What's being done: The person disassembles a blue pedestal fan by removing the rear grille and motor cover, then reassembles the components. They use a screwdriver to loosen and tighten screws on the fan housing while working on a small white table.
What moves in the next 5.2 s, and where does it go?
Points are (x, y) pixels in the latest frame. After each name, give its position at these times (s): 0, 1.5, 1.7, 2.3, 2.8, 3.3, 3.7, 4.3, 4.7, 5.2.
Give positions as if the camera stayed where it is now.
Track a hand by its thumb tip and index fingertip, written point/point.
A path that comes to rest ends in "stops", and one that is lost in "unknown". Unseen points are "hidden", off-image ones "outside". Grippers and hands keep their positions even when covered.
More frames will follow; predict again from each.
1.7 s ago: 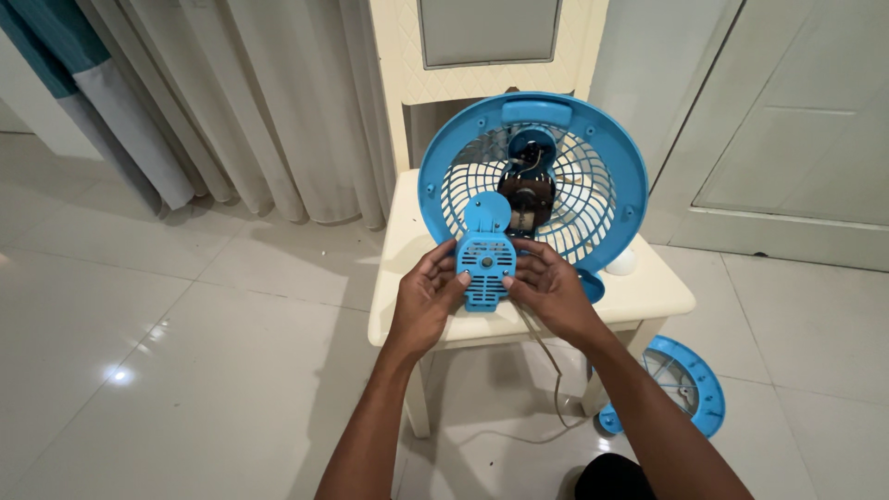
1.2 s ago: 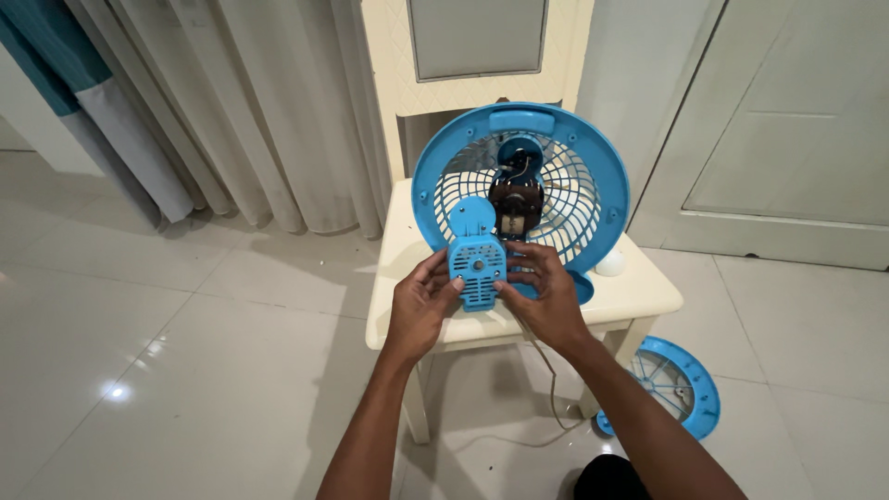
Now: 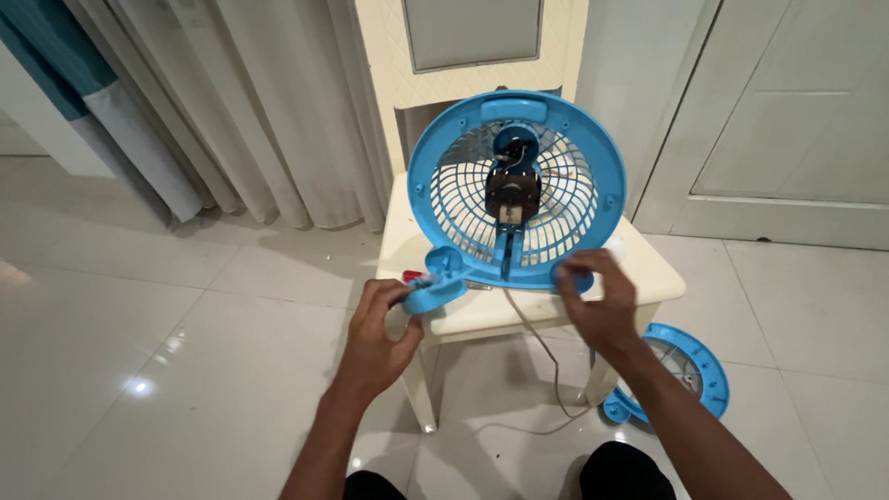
blue vented motor cover: (435, 292) (429, 287) (431, 283) (453, 294) stops
dark brown fan motor: (513, 196) (513, 196) (513, 196) (513, 196) (513, 196) (524, 193) (524, 196) (510, 217) (503, 219) (482, 200)
left hand: (416, 320)/(409, 289) (415, 316)/(420, 290) (414, 312)/(415, 280) (404, 313)/(415, 280) (511, 234)/(513, 168) (508, 227)/(518, 160) (504, 224)/(513, 170) (498, 251)/(504, 190) (501, 253)/(491, 186) (490, 212)/(478, 187)
right hand: (558, 269)/(567, 260) (576, 243)/(599, 238) (575, 246)/(600, 242) (558, 250)/(581, 238) (559, 249)/(568, 252) (549, 256)/(557, 260) (546, 255)/(554, 260) (545, 259)/(554, 264) (545, 260)/(559, 265) (546, 259)/(562, 271)

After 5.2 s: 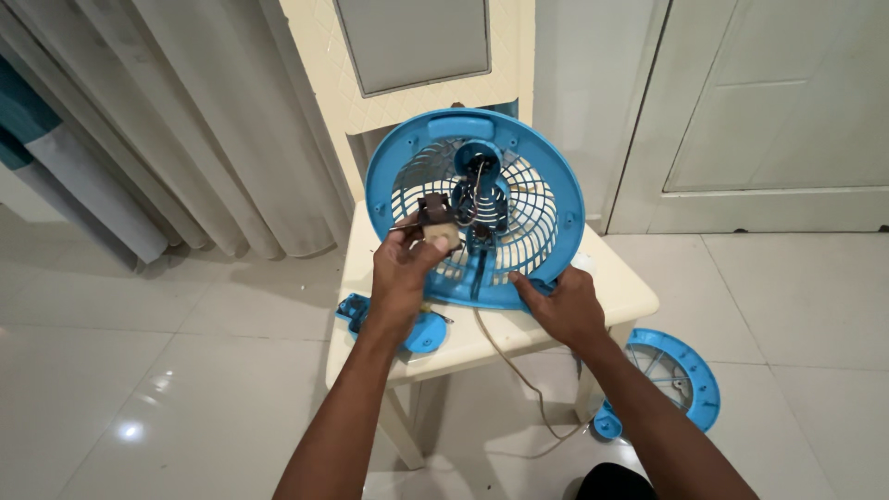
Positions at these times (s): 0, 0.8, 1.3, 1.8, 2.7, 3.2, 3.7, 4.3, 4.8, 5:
dark brown fan motor: (438, 225) (425, 234) (431, 238) (431, 233) (460, 231) (475, 242) (483, 237) (477, 244) (461, 248) (451, 246)
left hand: (443, 240)/(432, 212) (387, 228)/(440, 227) (394, 227)/(450, 229) (395, 220)/(448, 230) (468, 246)/(437, 223) (484, 277)/(455, 231) (477, 274)/(450, 228) (455, 265)/(450, 271) (482, 264)/(441, 219) (477, 263)/(427, 218)
right hand: (511, 279)/(529, 289) (517, 271)/(531, 287) (518, 272)/(533, 288) (518, 275)/(533, 290) (535, 270)/(590, 238) (485, 275)/(509, 231) (484, 255)/(500, 232) (479, 264)/(498, 242) (474, 271)/(481, 244) (493, 242)/(507, 207)

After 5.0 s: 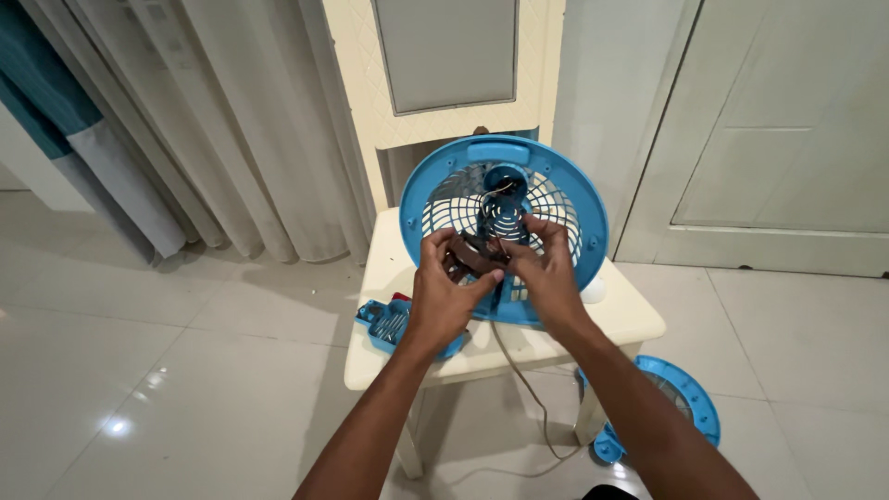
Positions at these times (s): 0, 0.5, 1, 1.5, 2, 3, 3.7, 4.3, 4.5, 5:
dark brown fan motor: (472, 257) (475, 251) (481, 235) (486, 237) (498, 229) stops
left hand: (499, 274)/(453, 229) (504, 270)/(464, 223) (513, 245)/(466, 213) (514, 245)/(472, 217) (525, 244)/(476, 215) (512, 263)/(499, 212) stops
right hand: (513, 256)/(528, 224) (514, 215)/(513, 205) (599, 227)/(612, 214) (560, 269)/(570, 243) (554, 275)/(567, 243) (552, 277)/(565, 245) (549, 281)/(551, 266) (553, 281)/(561, 253) stops

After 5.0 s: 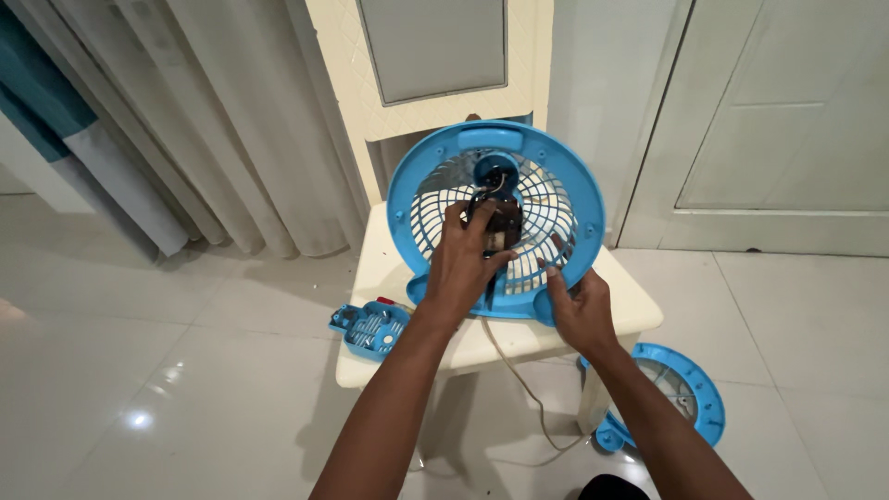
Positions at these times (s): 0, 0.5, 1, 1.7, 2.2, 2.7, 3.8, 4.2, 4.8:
left hand: (514, 258)/(491, 201) (491, 243)/(471, 187) (486, 246)/(467, 191) (477, 228)/(469, 194) (477, 233)/(468, 193) (468, 242)/(466, 195) (471, 201)/(478, 192) (477, 197)/(469, 184) (440, 240)/(441, 231)
right hand: (550, 272)/(553, 245) (553, 269)/(557, 246) (552, 267)/(555, 239) (551, 265)/(556, 235) (549, 266)/(562, 235) (518, 266)/(529, 225) (516, 242)/(521, 191) (517, 244)/(521, 195) (520, 254)/(533, 200)

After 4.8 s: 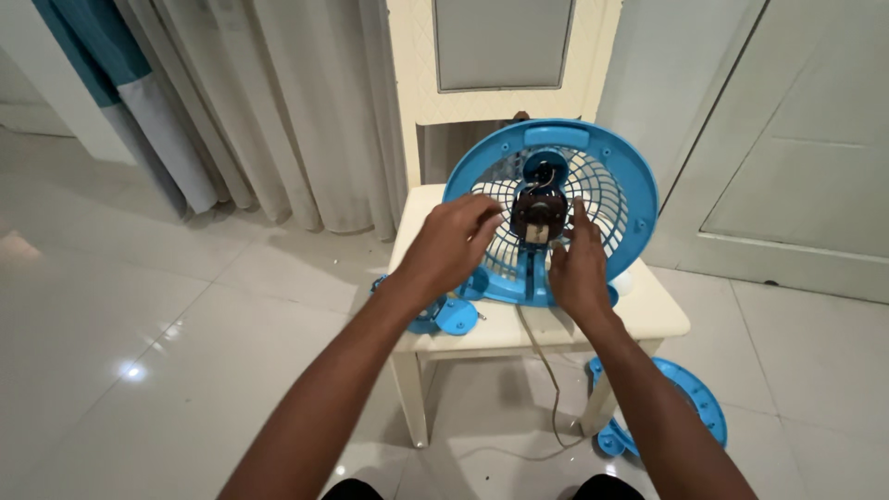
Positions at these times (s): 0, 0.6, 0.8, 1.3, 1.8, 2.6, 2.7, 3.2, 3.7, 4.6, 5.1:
blue vented motor cover: (428, 311) (428, 311) (428, 311) (424, 302) (426, 300) (452, 305) (469, 303) (553, 260) (556, 231) (557, 209) (555, 206)
left hand: (496, 220)/(497, 212) (408, 327)/(351, 273) (438, 341)/(362, 289) (439, 327)/(381, 291) (440, 325)/(386, 286) (468, 334)/(411, 286) (481, 336)/(424, 282) (543, 273)/(506, 242) (531, 247)/(499, 228) (565, 243)/(505, 194) (565, 238)/(506, 192)
right hand: (560, 247)/(581, 196) (569, 283)/(571, 260) (569, 293)/(570, 274) (603, 282)/(633, 272) (569, 281)/(612, 237) (566, 283)/(606, 241) (567, 283)/(602, 250) (596, 285)/(656, 259) (556, 260)/(567, 224) (593, 255)/(614, 229) (594, 261)/(602, 233)

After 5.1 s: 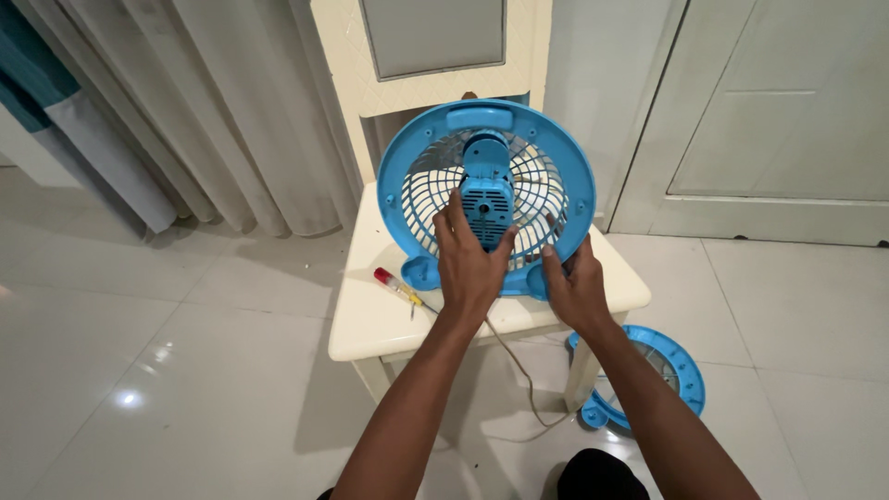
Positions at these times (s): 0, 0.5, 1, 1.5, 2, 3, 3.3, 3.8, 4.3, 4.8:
left hand: (514, 230)/(450, 189) (513, 228)/(449, 185) (514, 222)/(447, 176) (512, 222)/(453, 179) (505, 222)/(455, 179) (497, 215)/(460, 177) (495, 215)/(462, 179) (483, 225)/(458, 178) (477, 227)/(461, 177) (477, 230)/(458, 181)
right hand: (547, 250)/(554, 220) (547, 253)/(558, 218) (547, 258)/(557, 223) (511, 263)/(536, 214) (491, 247)/(505, 175) (488, 252)/(510, 176) (488, 252)/(514, 181) (491, 249)/(516, 182) (486, 245)/(512, 175) (494, 256)/(518, 184)

